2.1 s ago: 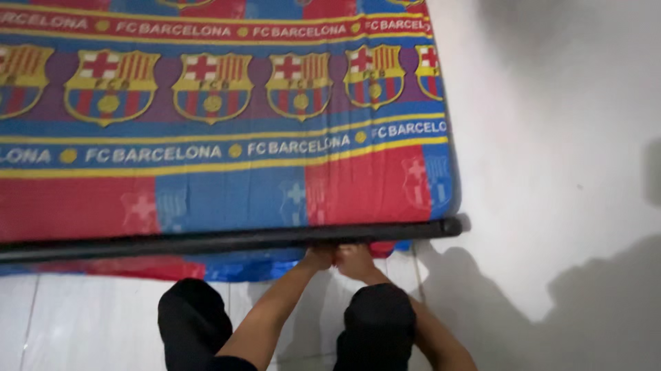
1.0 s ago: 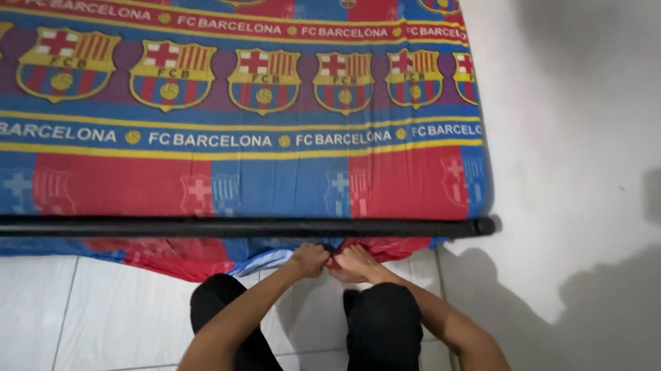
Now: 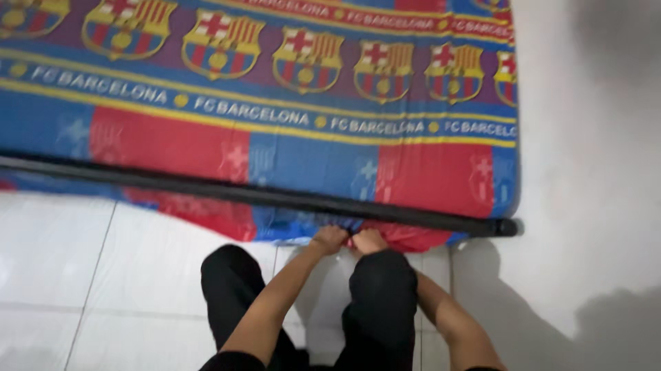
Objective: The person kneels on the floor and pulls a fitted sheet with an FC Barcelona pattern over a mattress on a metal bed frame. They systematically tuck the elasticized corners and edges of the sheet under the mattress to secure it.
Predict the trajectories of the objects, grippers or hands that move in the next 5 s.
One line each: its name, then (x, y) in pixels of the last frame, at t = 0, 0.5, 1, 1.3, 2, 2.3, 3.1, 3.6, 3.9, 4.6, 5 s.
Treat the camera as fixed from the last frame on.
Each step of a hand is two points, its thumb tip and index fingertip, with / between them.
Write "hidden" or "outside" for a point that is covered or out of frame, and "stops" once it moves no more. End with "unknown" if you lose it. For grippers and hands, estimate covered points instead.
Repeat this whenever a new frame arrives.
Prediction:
red and blue FC Barcelona fitted sheet: (274, 108) (295, 108) (283, 108) (282, 113) (275, 107) (253, 84) outside stops
left hand: (343, 241)/(347, 239) (333, 236)/(336, 229) (335, 261)/(333, 245) (328, 251)/(339, 246) (328, 244)/(334, 240) (323, 266)/(327, 256) outside outside outside outside outside
right hand: (350, 248)/(356, 245) (355, 237)/(349, 222) (350, 249)/(355, 240) (348, 255)/(351, 249) (348, 250)/(349, 247) (364, 249)/(360, 248) (577, 364)/(584, 363) outside outside outside outside

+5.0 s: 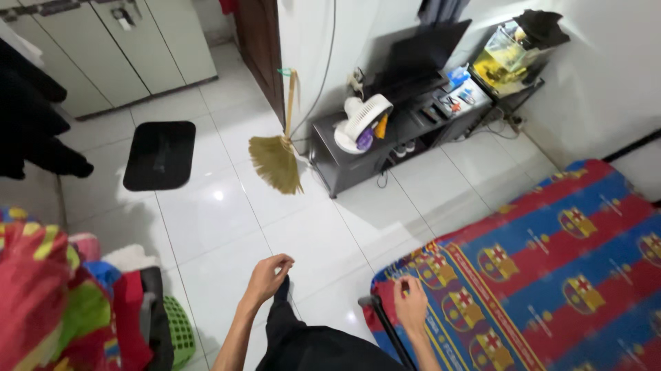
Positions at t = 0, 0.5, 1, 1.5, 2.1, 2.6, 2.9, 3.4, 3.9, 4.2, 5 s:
red and blue FC Barcelona fitted sheet: (547, 289) (547, 289) (547, 289) (547, 289) (547, 289) (547, 289) (547, 289) (547, 289) (547, 289) (543, 72) (505, 88)
left hand: (289, 265)/(291, 261) (287, 166)/(289, 161) (341, 94)/(344, 91) (438, 34)/(440, 34) outside outside outside outside outside/(527, 0) (514, 32)/(516, 34) (488, 68)/(489, 69)
right hand: (398, 281)/(400, 281) (391, 220)/(393, 219) (427, 164)/(428, 167) (489, 87)/(488, 88) (524, 21)/(525, 23) outside outside outside (524, 9)/(525, 14) (504, 34)/(505, 39) (485, 54)/(486, 57)

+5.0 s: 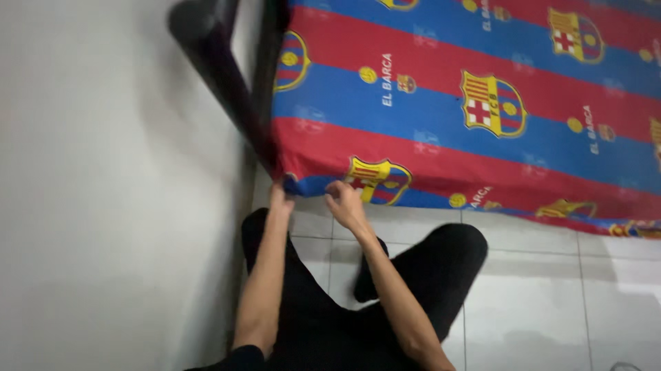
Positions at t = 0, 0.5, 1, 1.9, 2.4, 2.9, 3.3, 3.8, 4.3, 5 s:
red and blue FC Barcelona fitted sheet: (465, 108) (468, 109) (451, 101) (457, 107) (458, 101) (461, 96) (455, 116) (457, 115) (448, 113) (455, 105)
left hand: (282, 169)/(285, 167) (282, 168)/(288, 175) (270, 174)/(279, 175) (286, 181)/(291, 172) (297, 172)/(289, 167) (298, 176)/(292, 173) (297, 177)/(290, 169) (291, 178)/(290, 171) (303, 173)/(310, 170) (286, 165)/(298, 156)
right hand: (327, 196)/(329, 188) (300, 199)/(308, 185) (294, 193)/(289, 183) (316, 188)/(320, 182) (309, 182)/(313, 181) (307, 182)/(310, 181) (335, 180)/(331, 176) (336, 178)/(331, 163) (339, 168)/(333, 157) (348, 176)/(340, 166)

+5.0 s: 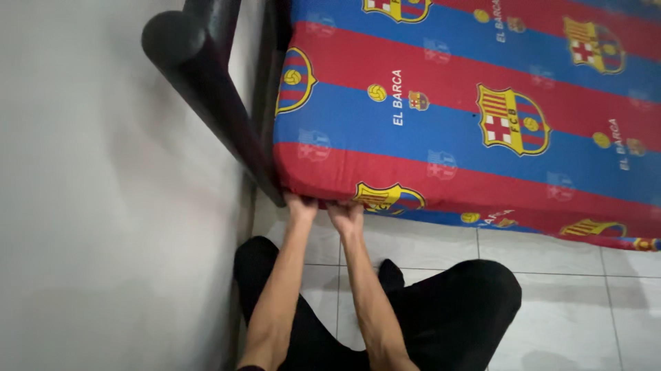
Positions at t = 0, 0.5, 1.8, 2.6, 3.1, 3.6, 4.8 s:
red and blue FC Barcelona fitted sheet: (470, 113) (472, 109) (464, 105) (483, 119) (488, 109) (494, 111) (510, 125)
left hand: (288, 175)/(301, 165) (285, 169)/(300, 162) (294, 172)/(297, 164) (284, 174)/(300, 162) (280, 177)/(298, 163) (279, 172)/(298, 161) (274, 171)/(282, 164)
right hand: (353, 188)/(344, 176) (342, 197)/(336, 178) (346, 199)/(342, 179) (348, 200)/(346, 186) (360, 201)/(360, 181) (348, 206)/(352, 201) (403, 202)/(401, 201)

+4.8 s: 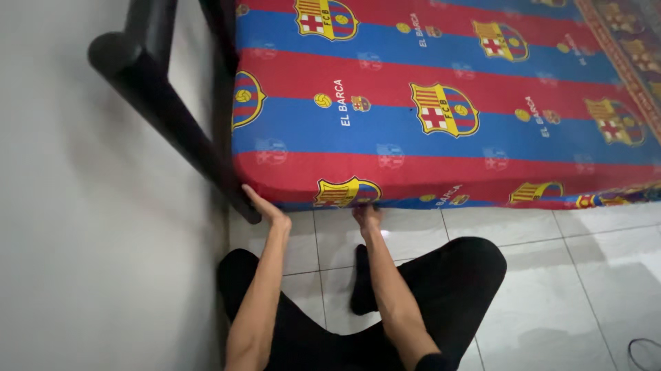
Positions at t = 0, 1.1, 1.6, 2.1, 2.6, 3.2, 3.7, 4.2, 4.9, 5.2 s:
red and blue FC Barcelona fitted sheet: (434, 108) (443, 115) (442, 107) (443, 96) (450, 98) (446, 116) (447, 114) (453, 101) (437, 104) (436, 111)
left hand: (245, 189)/(252, 184) (250, 185)/(262, 188) (249, 168)/(230, 193) (249, 165)/(230, 198) (344, 166)/(324, 148) (339, 172)/(321, 153) (362, 213)/(365, 206) (368, 210)/(368, 208) (376, 205)/(376, 205) (377, 209)/(377, 207)
right hand: (368, 194)/(366, 195) (358, 188)/(362, 188) (387, 172)/(389, 172) (393, 110)/(393, 108) (398, 215)/(397, 204) (388, 210)/(384, 205) (385, 210)/(384, 207) (404, 207)/(402, 204) (393, 202)/(393, 197) (397, 207)/(396, 197)

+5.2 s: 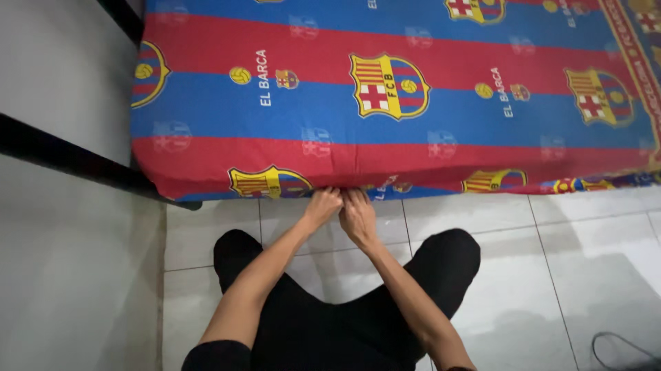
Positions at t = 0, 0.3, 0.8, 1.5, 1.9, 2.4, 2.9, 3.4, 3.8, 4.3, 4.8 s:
left hand: (334, 202)/(334, 201) (331, 204)/(332, 202) (328, 202)/(335, 188) (335, 205)/(334, 201) (321, 184)/(322, 182) (316, 176)/(325, 168) (314, 183)/(325, 177) (278, 180)/(287, 166) (272, 184)/(286, 170) (267, 184)/(282, 167) (240, 189)/(247, 185)
right hand: (344, 206)/(343, 194) (349, 199)/(348, 196) (350, 196)/(344, 189) (344, 195)/(347, 195) (340, 197)/(346, 193) (359, 187)/(352, 179) (366, 184)/(359, 164) (367, 185)/(360, 168) (369, 186)/(364, 161) (370, 190)/(367, 166) (371, 184)/(368, 161)

